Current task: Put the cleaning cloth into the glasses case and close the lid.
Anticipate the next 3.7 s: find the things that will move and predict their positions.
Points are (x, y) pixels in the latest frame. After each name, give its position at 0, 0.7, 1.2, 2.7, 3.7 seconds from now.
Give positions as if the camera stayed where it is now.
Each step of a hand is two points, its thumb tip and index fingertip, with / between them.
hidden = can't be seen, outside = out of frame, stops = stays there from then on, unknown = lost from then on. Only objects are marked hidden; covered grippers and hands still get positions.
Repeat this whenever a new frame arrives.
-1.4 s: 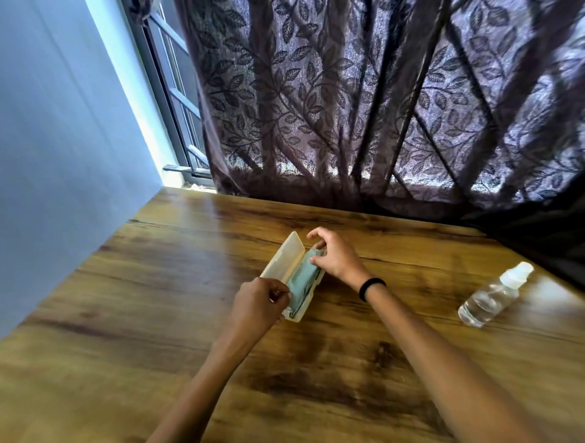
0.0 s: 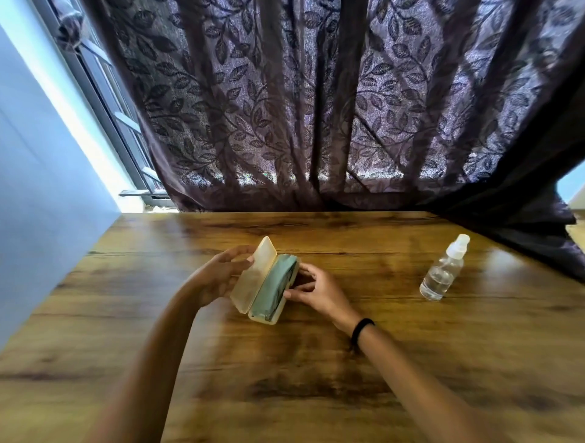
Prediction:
clear spray bottle with white cap: (444, 271) (444, 271) (444, 271) (411, 258) (286, 224)
left hand: (255, 260)/(258, 252) (295, 271)/(271, 250) (295, 269)/(271, 246) (409, 259)/(398, 253) (288, 224)/(282, 216)
right hand: (280, 294)/(297, 259) (278, 301)/(286, 263) (281, 294)/(287, 264) (412, 228)/(409, 222) (289, 204)/(283, 191)

